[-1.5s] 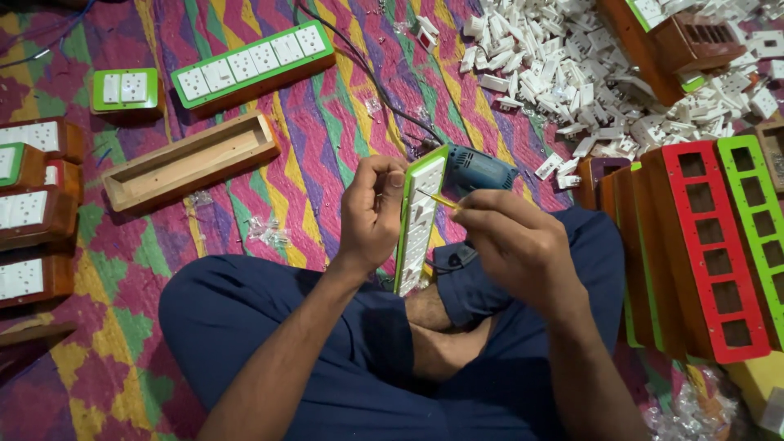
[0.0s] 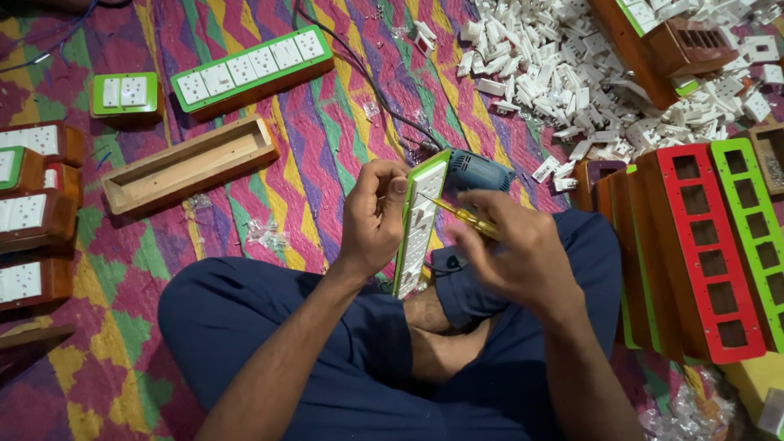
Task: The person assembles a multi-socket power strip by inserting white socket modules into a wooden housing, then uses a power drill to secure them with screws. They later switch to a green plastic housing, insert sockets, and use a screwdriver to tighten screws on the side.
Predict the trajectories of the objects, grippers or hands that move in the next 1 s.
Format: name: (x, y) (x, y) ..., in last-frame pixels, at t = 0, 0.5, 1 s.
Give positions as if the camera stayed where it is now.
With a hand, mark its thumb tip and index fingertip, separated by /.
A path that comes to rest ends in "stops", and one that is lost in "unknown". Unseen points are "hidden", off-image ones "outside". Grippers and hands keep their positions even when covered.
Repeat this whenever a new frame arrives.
right hand: (455, 230)/(464, 206) (466, 214)/(473, 195) (460, 223)/(465, 210)

